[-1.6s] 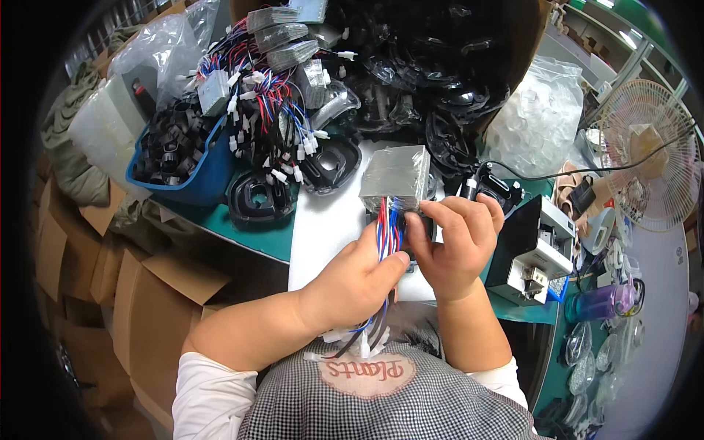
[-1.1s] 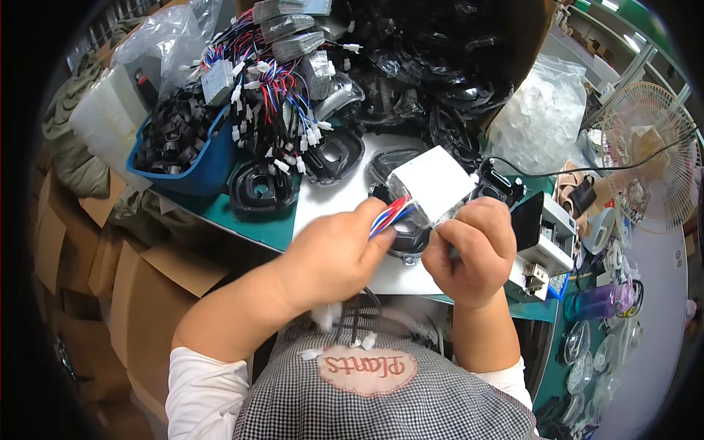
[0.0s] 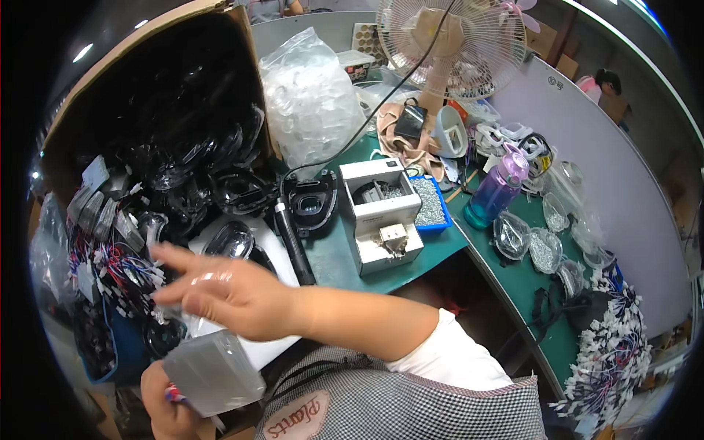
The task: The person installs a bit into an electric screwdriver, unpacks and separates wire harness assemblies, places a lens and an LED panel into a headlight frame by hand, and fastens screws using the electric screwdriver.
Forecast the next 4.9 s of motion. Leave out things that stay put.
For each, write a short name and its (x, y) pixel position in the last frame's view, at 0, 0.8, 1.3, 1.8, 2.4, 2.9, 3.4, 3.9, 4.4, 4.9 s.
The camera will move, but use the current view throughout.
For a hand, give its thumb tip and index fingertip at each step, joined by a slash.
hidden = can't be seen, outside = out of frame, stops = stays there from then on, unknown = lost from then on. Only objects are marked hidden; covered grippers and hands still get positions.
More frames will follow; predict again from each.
LED panel bundle with colored wires: (201, 382) (192, 345) (92, 364) (160, 302) (187, 291) (163, 301) stops
LED panel bundle with colored wires: (79, 207) (79, 207) (79, 207) (79, 207) (79, 207) (79, 207) (85, 196) (76, 195) hidden (101, 216)
clear plastic wrapping film: (207, 291) (247, 341) (396, 175) (289, 283) (282, 276) (280, 275) (288, 261) (290, 256) (284, 250) (199, 213)
left hand: (197, 389)/(185, 372) (178, 361)/(173, 358) (97, 384)/(98, 376) (164, 319)/(165, 317) (200, 313)/(181, 297) (129, 272)/(116, 258) (96, 206)/(84, 183) (76, 205)/(73, 188) unknown
right hand: (188, 305)/(167, 302) (255, 378)/(211, 395) (386, 171)/(369, 165) (292, 313)/(268, 295) (279, 308)/(266, 291) (275, 302)/(265, 290) (278, 286)/(273, 278) (279, 282)/(274, 274) (273, 272)/(266, 269) (192, 259)/(184, 213)

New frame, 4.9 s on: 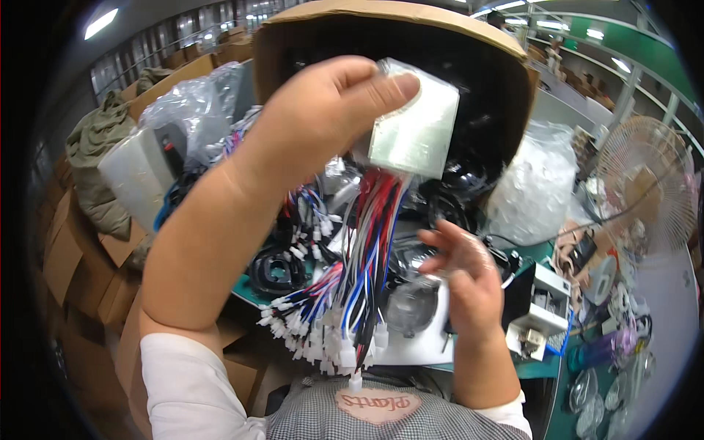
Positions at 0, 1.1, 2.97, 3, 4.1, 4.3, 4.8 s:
LED panel bundle with colored wires: (391, 170) (420, 256) (458, 284) (456, 286) (363, 317) hidden hidden
clear plastic wrapping film: (471, 244) (482, 295) (534, 315) (533, 315) (431, 308) (420, 313) hidden
left hand: (412, 84)/(391, 116) (436, 270)/(426, 290) (421, 289)/(439, 270) (418, 290)/(438, 271) (360, 304)/(374, 296) (370, 307)/(372, 304) (324, 367)/(337, 363)
right hand: (448, 278)/(441, 225) (471, 293)/(478, 273) (510, 305)/(518, 299) (504, 304)/(513, 299) (408, 332)/(417, 320) (398, 337)/(406, 328) (368, 410)/(373, 394)

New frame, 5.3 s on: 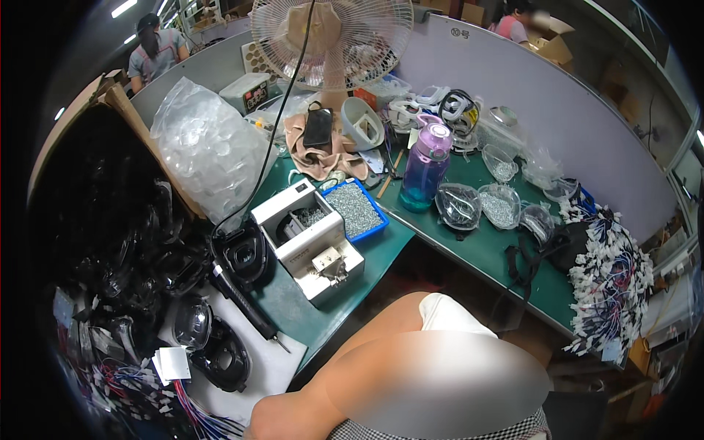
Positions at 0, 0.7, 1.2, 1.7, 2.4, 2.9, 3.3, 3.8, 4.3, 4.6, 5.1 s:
LED panel bundle with colored wires: hidden hidden outside (167, 422) (149, 413) (164, 369) (157, 370) stops
clear plastic wrapping film: hidden hidden (286, 433) (283, 362) (271, 372) (274, 376) (272, 372) (271, 359) (277, 352) (276, 353) (261, 357)
left hand: outside outside outside outside/(171, 436) (158, 418)/(172, 425) (181, 390)/(160, 374) (175, 396)/(154, 382) unknown
right hand: outside outside outside (296, 380)/(306, 365) (249, 357)/(235, 357) (248, 365)/(241, 364) (248, 363)/(244, 366) (246, 351)/(246, 351) (252, 340)/(252, 340) (251, 339)/(251, 340) (234, 330)/(225, 331)

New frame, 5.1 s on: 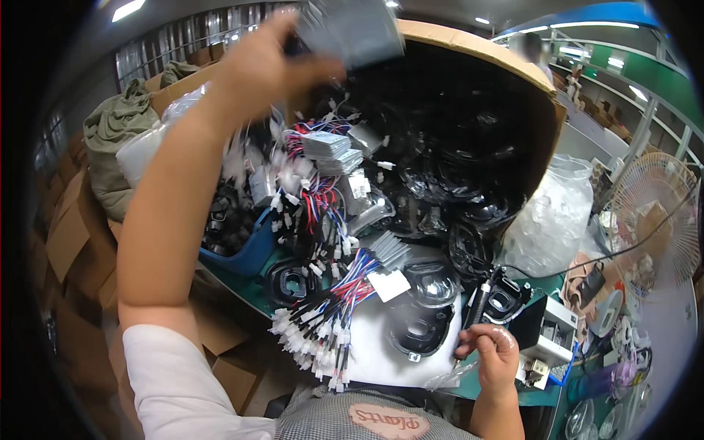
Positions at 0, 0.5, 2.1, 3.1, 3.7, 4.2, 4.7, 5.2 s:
LED panel bundle with colored wires: (313, 49) (409, 286) (415, 316) (282, 164) (277, 201) (368, 239) (372, 233) (372, 233)
clear plastic wrapping film: (468, 367) (485, 328) (446, 384) (531, 322) (526, 366) (532, 387) (486, 372) (488, 369)
left hand: (329, 66)/(315, 37) (385, 307)/(389, 271) (401, 338)/(416, 310) (255, 172)/(272, 157) (265, 226)/(266, 213) (345, 274)/(345, 242) (467, 407)/(478, 371) (456, 383)/(491, 366)
right hand: (480, 337)/(472, 329) (447, 323)/(463, 296) (445, 324)/(438, 322) (540, 327)/(537, 334) (557, 358)/(544, 367) (552, 381)/(538, 389) (507, 411)/(505, 340) (514, 399)/(499, 338)

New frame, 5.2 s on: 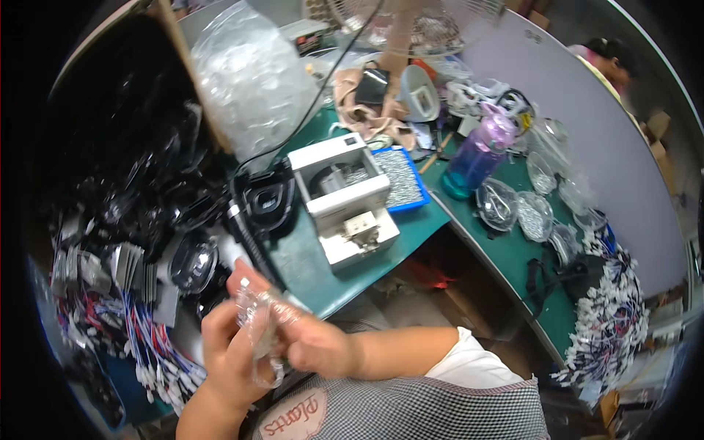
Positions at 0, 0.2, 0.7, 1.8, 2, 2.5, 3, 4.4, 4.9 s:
clear plastic wrapping film: (262, 321) (265, 325) (311, 354) (387, 280) (392, 294) (396, 314) hidden hidden hidden
black electric screwdriver: (253, 247) (253, 247) (253, 247) (253, 247) (253, 247) (253, 247) (253, 247) (281, 227) (294, 254)
left hand: (273, 346)/(261, 316) (252, 328)/(246, 311) (319, 355)/(318, 344) (373, 321)/(363, 276) (375, 327)/(360, 295) (385, 373)/(380, 341) (353, 368)/(349, 338) (259, 364)/(254, 354) (214, 371)/(198, 344)
right hand: (300, 350)/(245, 275) (282, 360)/(241, 296) (326, 355)/(255, 318) (395, 336)/(409, 301) (387, 325)/(396, 300) (403, 311)/(399, 301) (417, 297)/(416, 289) (275, 245)/(293, 179) (274, 278)/(284, 246)

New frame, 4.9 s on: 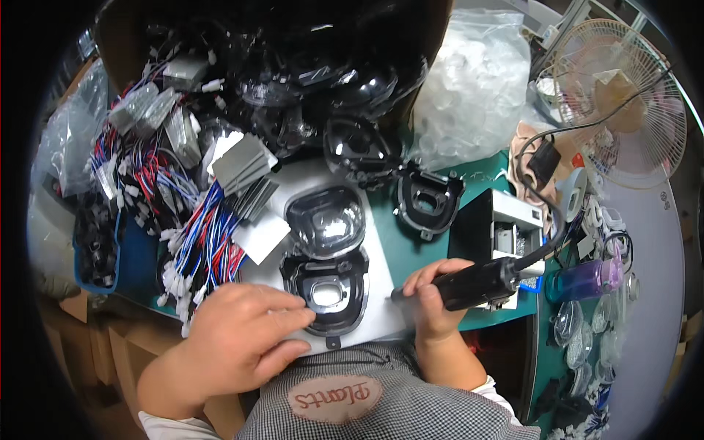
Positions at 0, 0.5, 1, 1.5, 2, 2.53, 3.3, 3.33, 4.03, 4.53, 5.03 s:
black electric screwdriver: (468, 286) (450, 275) (438, 291) (456, 326) (448, 339) (448, 334) (450, 337) (452, 336) (446, 332) (447, 325) (480, 311)
clear plastic bag of lenses: (471, 93) (468, 95) (487, 89) (522, 131) (515, 141) (510, 135) (518, 132) stops
left hand: (304, 348)/(310, 317) (496, 54)/(477, 10) (543, 133)/(546, 131) (525, 200)/(529, 194) (512, 252)/(520, 236) (521, 244)/(518, 229) (541, 186)/(549, 179) (546, 179)/(554, 173) (540, 196)/(542, 190) (567, 168)/(574, 165) (445, 195)/(434, 184)
right hand: (421, 288)/(446, 266) (405, 290)/(428, 259) (399, 301)/(415, 271) (408, 315)/(445, 286) (405, 322)/(451, 292) (404, 321)/(444, 292) (409, 316)/(454, 290) (410, 316)/(456, 290) (406, 316)/(449, 286) (408, 308)/(448, 280) (430, 307)/(468, 278)

